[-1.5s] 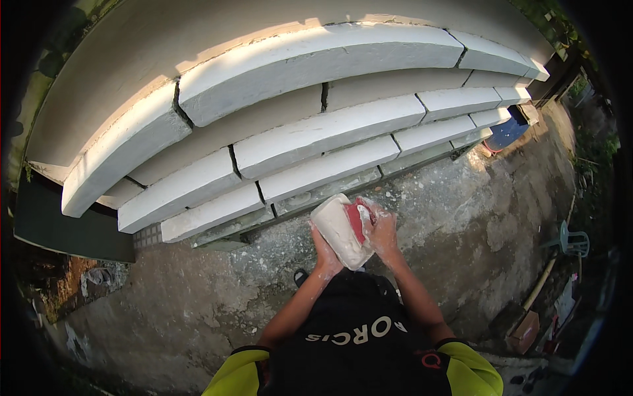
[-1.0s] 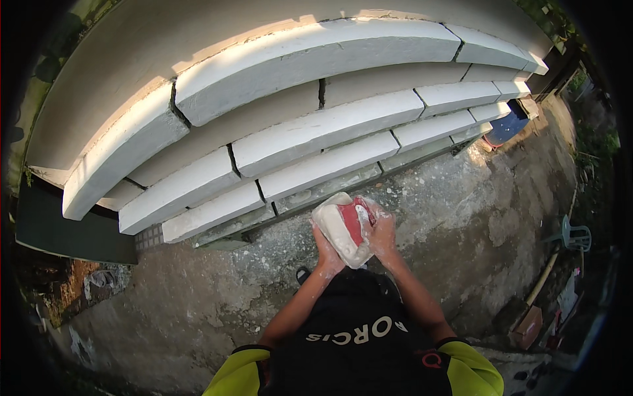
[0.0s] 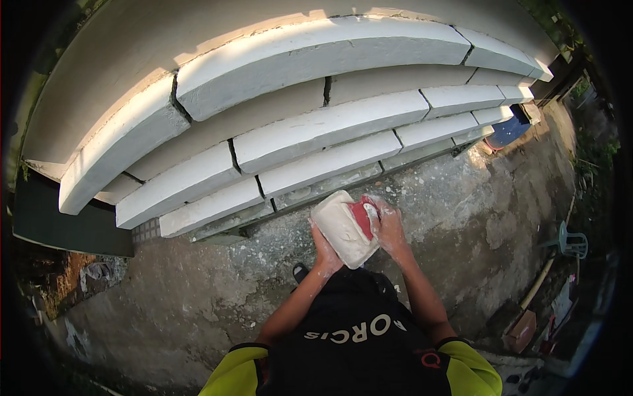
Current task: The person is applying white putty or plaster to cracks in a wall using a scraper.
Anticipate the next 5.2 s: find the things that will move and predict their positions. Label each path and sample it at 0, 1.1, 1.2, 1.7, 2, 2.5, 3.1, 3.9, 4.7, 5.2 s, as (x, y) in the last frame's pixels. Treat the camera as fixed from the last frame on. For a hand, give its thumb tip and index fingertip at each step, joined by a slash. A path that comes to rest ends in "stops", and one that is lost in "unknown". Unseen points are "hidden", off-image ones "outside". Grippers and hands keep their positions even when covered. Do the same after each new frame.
red putty scraper: (361, 218) (362, 211) (362, 212) (368, 213) (368, 213) (358, 215) (350, 215) (346, 215) (345, 212) (357, 210)
right hand: (371, 211)/(369, 197) (369, 201)/(366, 195) (371, 201)/(367, 194) (377, 200)/(373, 195) (376, 204)/(376, 194) (367, 223)/(361, 206) (359, 223)/(356, 206) (355, 223)/(350, 206) (353, 225)/(350, 205) (363, 219)/(359, 202)

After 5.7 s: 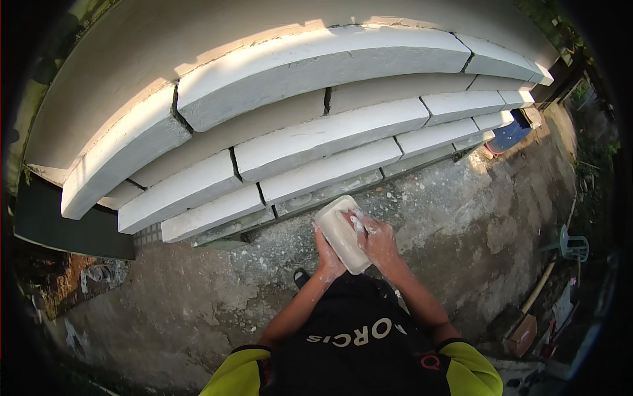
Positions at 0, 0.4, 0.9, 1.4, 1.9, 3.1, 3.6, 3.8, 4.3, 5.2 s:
red putty scraper: (350, 221) (345, 226) (338, 229) (339, 231) (344, 228) (356, 224) (365, 221) (363, 220) (354, 228) (346, 232)
right hand: (361, 230)/(356, 214) (356, 232)/(350, 217) (348, 239)/(344, 225) (349, 241)/(344, 227) (350, 239)/(347, 221) (364, 232)/(360, 216) (372, 228)/(370, 213) (371, 227)/(369, 211) (360, 233)/(359, 218) (354, 240)/(351, 224)

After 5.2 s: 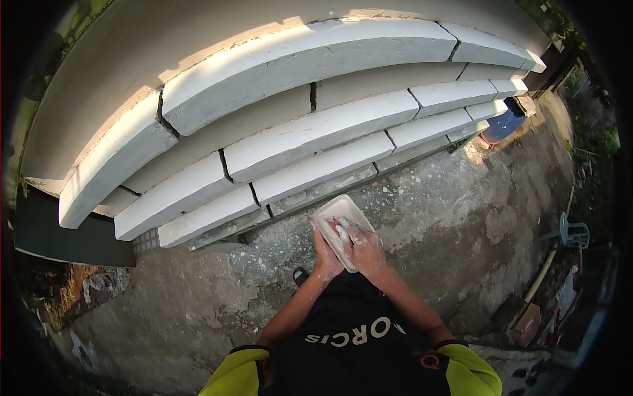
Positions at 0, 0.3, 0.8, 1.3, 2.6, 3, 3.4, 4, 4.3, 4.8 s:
rectangular plastic tub of white putty: (345, 233) (342, 233) (346, 233) (355, 234) (370, 226) (377, 223) (374, 221) (363, 228) (349, 237) (312, 278)
red putty scraper: (337, 229) (363, 220) (354, 221) (380, 220) (381, 218) (397, 209) (395, 207) (380, 213) (368, 216) (343, 235)
left hand: (309, 224)/(338, 214) (310, 221)/(340, 209) (314, 222)/(343, 210) (322, 219)/(353, 210) (340, 220)/(362, 206) (343, 221)/(366, 201) (339, 220)/(363, 200) (326, 230)/(351, 207) (313, 242)/(335, 215) (277, 290)/(293, 261)
right hand: (346, 236)/(342, 220) (372, 215)/(371, 203) (362, 222)/(362, 211) (389, 214)/(389, 207) (389, 214)/(386, 209) (404, 198)/(396, 199) (403, 194)/(397, 191) (386, 201)/(381, 197) (382, 207)/(376, 199) (361, 239)/(352, 227)

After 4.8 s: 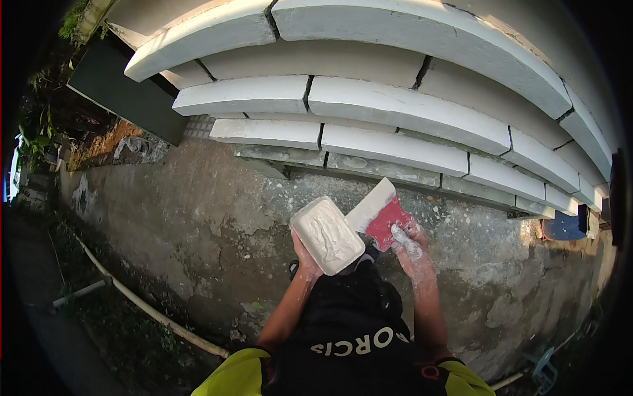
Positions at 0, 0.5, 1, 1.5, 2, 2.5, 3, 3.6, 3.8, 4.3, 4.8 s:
rectangular plastic tub of white putty: (327, 236) (238, 259) (206, 234) (178, 192) (181, 168) (178, 159) (187, 164) stops
red putty scraper: (381, 215) (295, 212) (275, 188) (255, 141) (281, 127) (283, 115) (283, 113) (267, 110) (260, 119) (252, 122) (271, 127)
left hand: (289, 226)/(321, 211) (209, 250)/(231, 236) (180, 226)/(199, 214) (162, 180)/(183, 174) (169, 145)/(189, 153) (175, 139)/(192, 150) (186, 145)/(200, 155) stops
right hand: (394, 229)/(393, 214) (306, 226)/(309, 215) (278, 199)/(284, 191) (252, 149)/(259, 143) (265, 120)/(272, 115) (268, 122)/(279, 115) (264, 120)/(276, 110) (251, 119)/(261, 109) (245, 131)/(255, 124) (238, 127)/(246, 122) (261, 126)/(263, 129)

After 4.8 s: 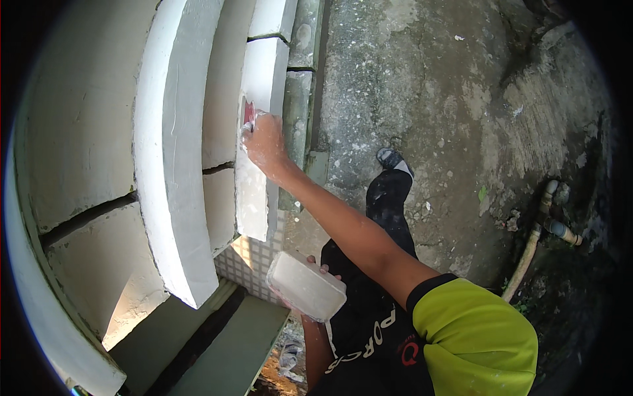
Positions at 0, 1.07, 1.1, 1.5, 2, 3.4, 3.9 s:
rectangular plastic tub of white putty: (307, 286) (306, 281) (306, 280) (301, 281) (305, 280) (335, 257) (430, 140)
red putty scraper: (247, 114) (225, 76) (224, 84) (230, 98) (243, 126) (428, 180) (520, 126)
left hand: (275, 286)/(297, 257) (272, 282)/(293, 253) (273, 281)/(295, 252) (267, 281)/(287, 252) (269, 277)/(291, 250) (290, 253)/(328, 224) (381, 127)/(411, 109)
right hand: (245, 132)/(250, 130) (237, 111)/(225, 89) (233, 112)/(221, 89) (254, 124)/(233, 105) (269, 145)/(245, 132) (435, 184)/(432, 176) (530, 133)/(522, 118)

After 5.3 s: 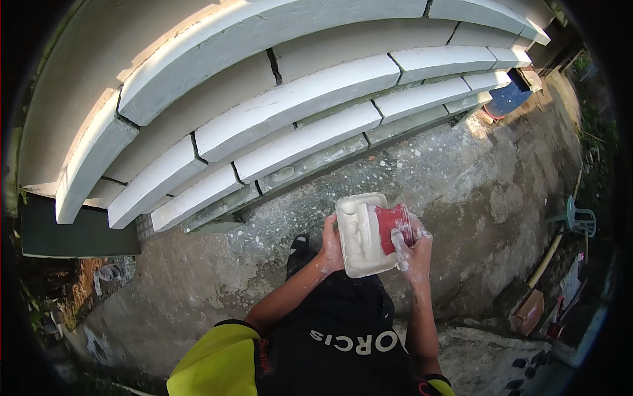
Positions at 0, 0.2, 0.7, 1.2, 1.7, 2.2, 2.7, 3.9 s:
rectangular plastic tub of white putty: (365, 235) (376, 227) (366, 219) (344, 202) (328, 214) (332, 208) (341, 207) (272, 244)
red putty scraper: (390, 228) (397, 216) (388, 219) (359, 211) (337, 201) (351, 193) (369, 188) (307, 106)
left hand: (336, 212)/(370, 213) (343, 212)/(376, 205) (332, 215)/(363, 203) (314, 199)/(344, 186) (292, 202)/(325, 191) (296, 195)/(329, 185) (310, 196)/(330, 189) (251, 225)/(283, 235)
right hand: (394, 233)/(398, 214) (400, 221)/(399, 203) (397, 218)/(391, 200) (362, 207)/(359, 200) (340, 204)/(341, 188) (358, 196)/(356, 182) (377, 190)/(374, 181) (293, 126)/(299, 109)

